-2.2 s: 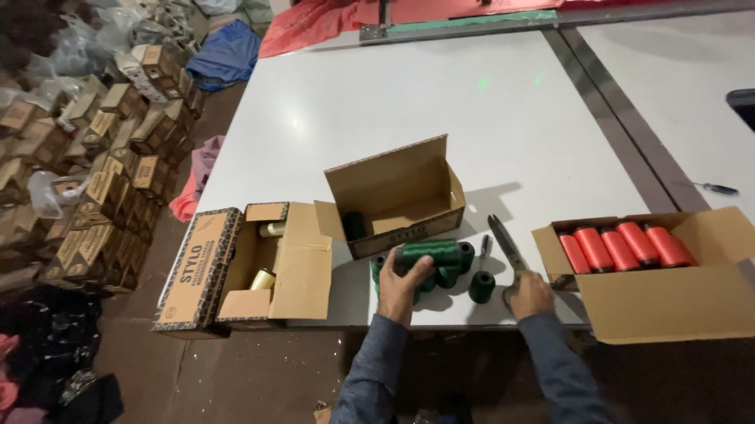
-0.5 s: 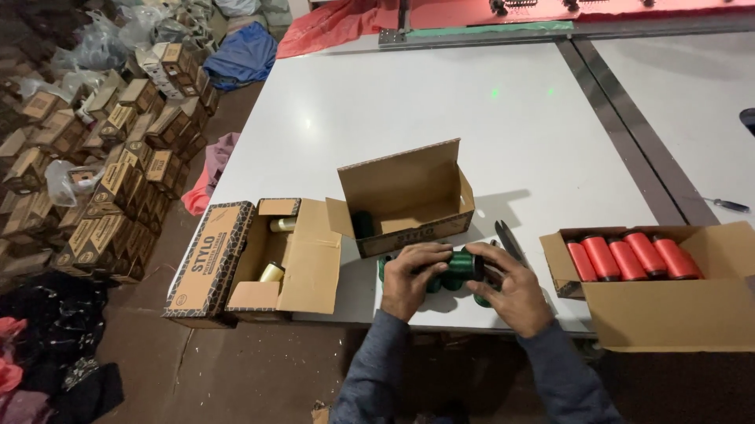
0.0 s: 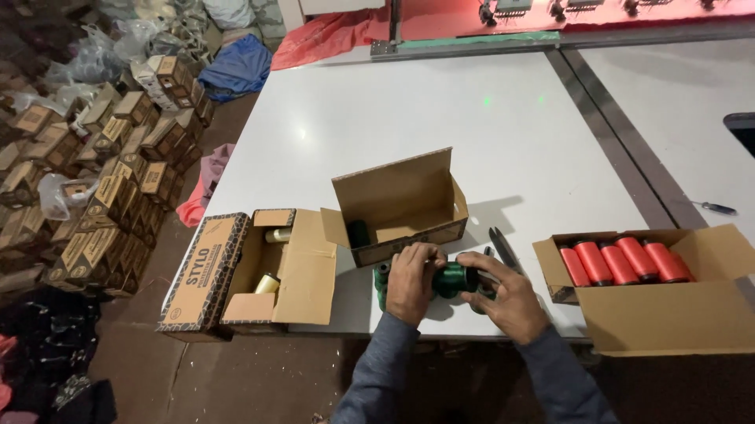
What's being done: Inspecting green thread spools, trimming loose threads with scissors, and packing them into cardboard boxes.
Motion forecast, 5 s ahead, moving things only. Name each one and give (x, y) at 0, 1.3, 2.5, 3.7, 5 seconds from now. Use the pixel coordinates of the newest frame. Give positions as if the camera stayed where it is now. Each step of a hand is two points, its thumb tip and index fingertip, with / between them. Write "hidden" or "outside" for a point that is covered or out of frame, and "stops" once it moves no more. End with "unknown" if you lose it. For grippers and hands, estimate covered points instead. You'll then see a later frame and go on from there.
green thread spool: (451, 278) (445, 283) (473, 281) (473, 282) (443, 266)
left hand: (443, 258)/(439, 261) (404, 250)/(410, 258) (358, 256)/(368, 254) (454, 303)/(455, 294) (415, 348)/(426, 344)
right hand: (456, 294)/(456, 261) (463, 268)/(465, 255) (492, 250)/(482, 244) (448, 273)/(461, 254) (442, 240)/(440, 234)

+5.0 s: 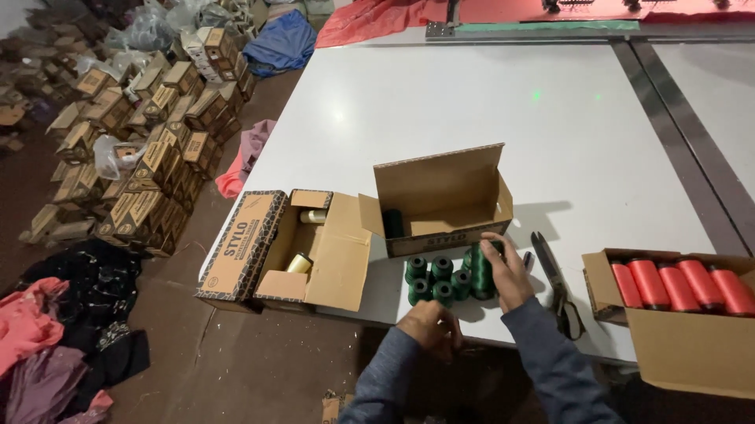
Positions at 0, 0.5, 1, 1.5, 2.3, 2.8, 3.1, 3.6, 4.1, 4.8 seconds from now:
green thread spool: (483, 270) (444, 218) (416, 223) stops
green thread spool: (415, 270) (415, 270) (415, 271) (418, 271) (438, 251) (471, 259) (471, 266) (471, 268) (465, 266) (457, 261)
left hand: (443, 348)/(455, 346) (434, 300)/(441, 291) (407, 276)/(416, 266) (405, 275)/(425, 251) (426, 252)/(417, 231) (461, 281)/(437, 241) (465, 277)/(448, 248) (499, 289)/(471, 248) (491, 277)/(470, 258) (479, 268)/(461, 250)
right hand: (486, 243)/(482, 235) (453, 218)/(471, 198) (414, 238)/(427, 226) (424, 235)/(413, 235) (446, 264)/(446, 242) (509, 256)/(496, 254) (499, 274)/(492, 257) (489, 278)/(480, 253) (563, 299)/(560, 294) (545, 323)/(560, 309)

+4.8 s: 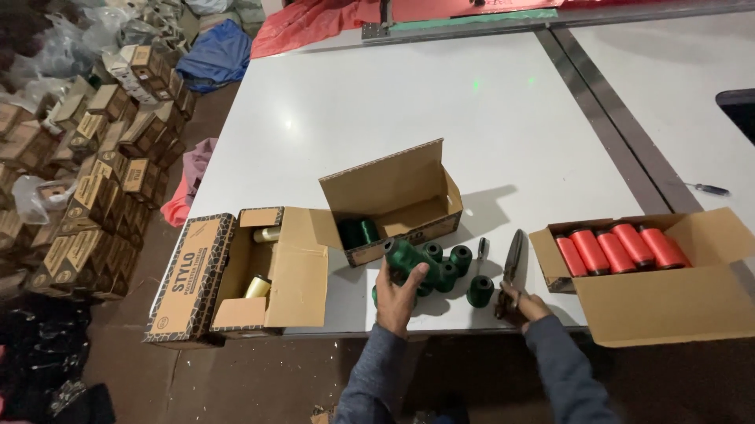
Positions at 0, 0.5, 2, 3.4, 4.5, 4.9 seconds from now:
large metal scissors: (511, 277) (511, 282) (456, 268) (461, 267) (448, 266) (487, 247)
left hand: (428, 265)/(411, 249) (441, 264)/(421, 248) (418, 268)/(398, 239) (408, 264)/(396, 238) (412, 272)/(397, 246) (405, 262)/(382, 244)
right hand: (506, 303)/(519, 288) (505, 283)/(507, 289) (446, 302)/(475, 292) (449, 301)/(475, 291) (447, 296)/(469, 298) (481, 276)/(497, 291)

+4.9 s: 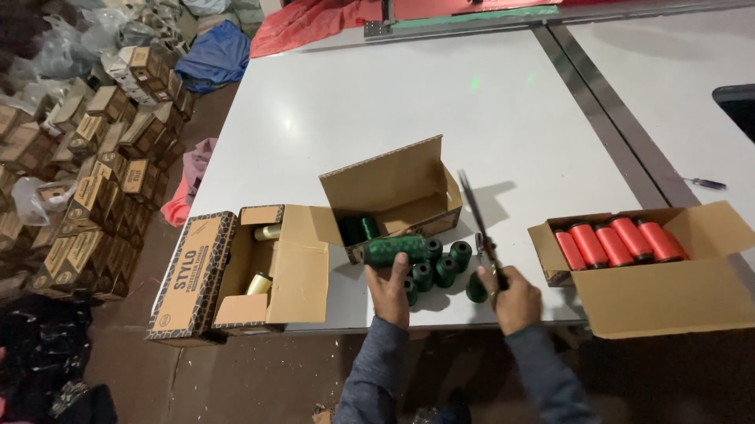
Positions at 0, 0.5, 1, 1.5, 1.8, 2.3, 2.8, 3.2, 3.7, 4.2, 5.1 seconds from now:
green thread spool: (395, 251) (410, 252) (432, 249) (434, 252) (439, 256) (442, 256) (445, 256) (444, 257) (451, 260) (446, 260) (445, 254)
large metal scissors: (485, 240) (512, 260) (498, 235) stops
left hand: (405, 255)/(381, 238) (415, 254)/(401, 242) (445, 263)/(419, 231) (438, 265)/(419, 233) (449, 275)/(429, 245) (450, 276)/(429, 241) (450, 274)/(428, 242) (451, 276)/(425, 242) (459, 279)/(434, 245) (454, 279)/(435, 247) (450, 275)/(427, 240)
right hand: (480, 270)/(496, 285) (510, 291)/(521, 289) (484, 237)/(469, 238) (457, 269)/(459, 224) (467, 253)/(464, 230) (470, 259)/(464, 228) (469, 269)/(471, 227) (471, 267)/(473, 230) (483, 259)/(477, 233) (473, 260)/(472, 233) (469, 267)/(473, 224)

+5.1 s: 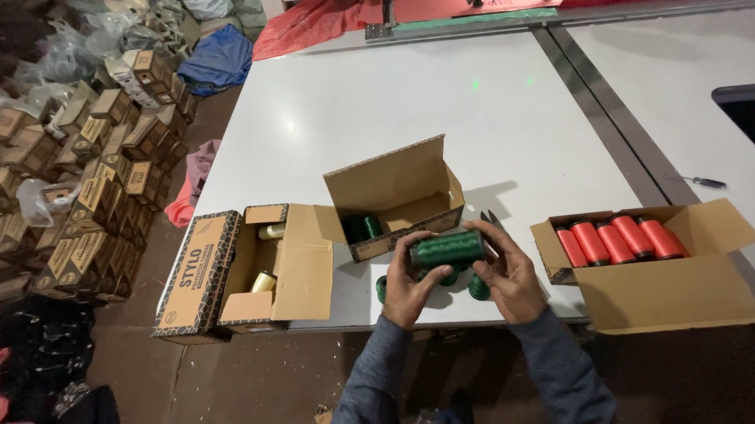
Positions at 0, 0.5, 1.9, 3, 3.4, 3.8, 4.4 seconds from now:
green thread spool: (447, 249) (452, 255) (476, 261) (515, 270) (524, 274) (556, 290) (655, 350)
left hand: (453, 269)/(429, 235) (459, 275)/(436, 237) (482, 279)/(462, 243) (519, 289)/(501, 251) (527, 299)/(500, 254) (557, 314)/(540, 269) (634, 350)/(643, 315)
right hand: (471, 261)/(475, 219) (477, 262)/(478, 226) (506, 263)/(498, 228) (544, 280)/(548, 248) (551, 283)/(558, 250) (583, 307)/(596, 262) (676, 379)/(712, 346)

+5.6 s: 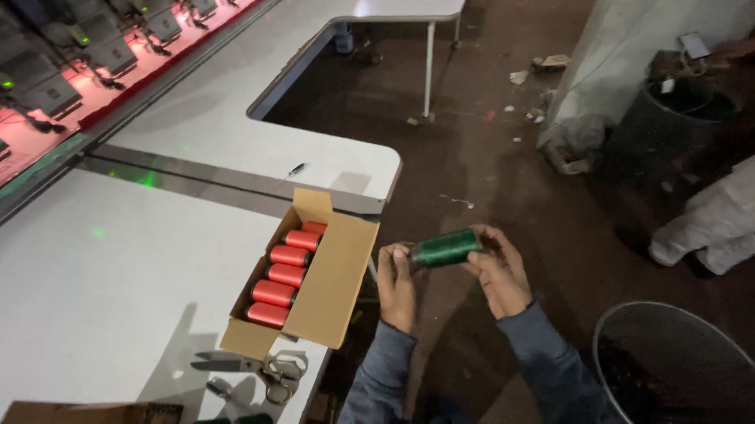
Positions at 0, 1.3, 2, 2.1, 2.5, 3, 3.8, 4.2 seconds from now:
green thread spool: (446, 249) (426, 279) (457, 279) (460, 285) (457, 297) (416, 327) outside outside
left hand: (403, 248)/(407, 252) (406, 281)/(404, 257) (437, 288)/(432, 270) (445, 296)/(435, 272) (434, 334)/(426, 304) (442, 375)/(397, 343) outside outside
right hand: (466, 255)/(471, 231) (458, 276)/(453, 253) (486, 284)/(478, 251) (488, 288)/(481, 257) (486, 297)/(477, 269) (443, 326)/(435, 291) (321, 401)/(339, 415) (293, 410)/(275, 383)

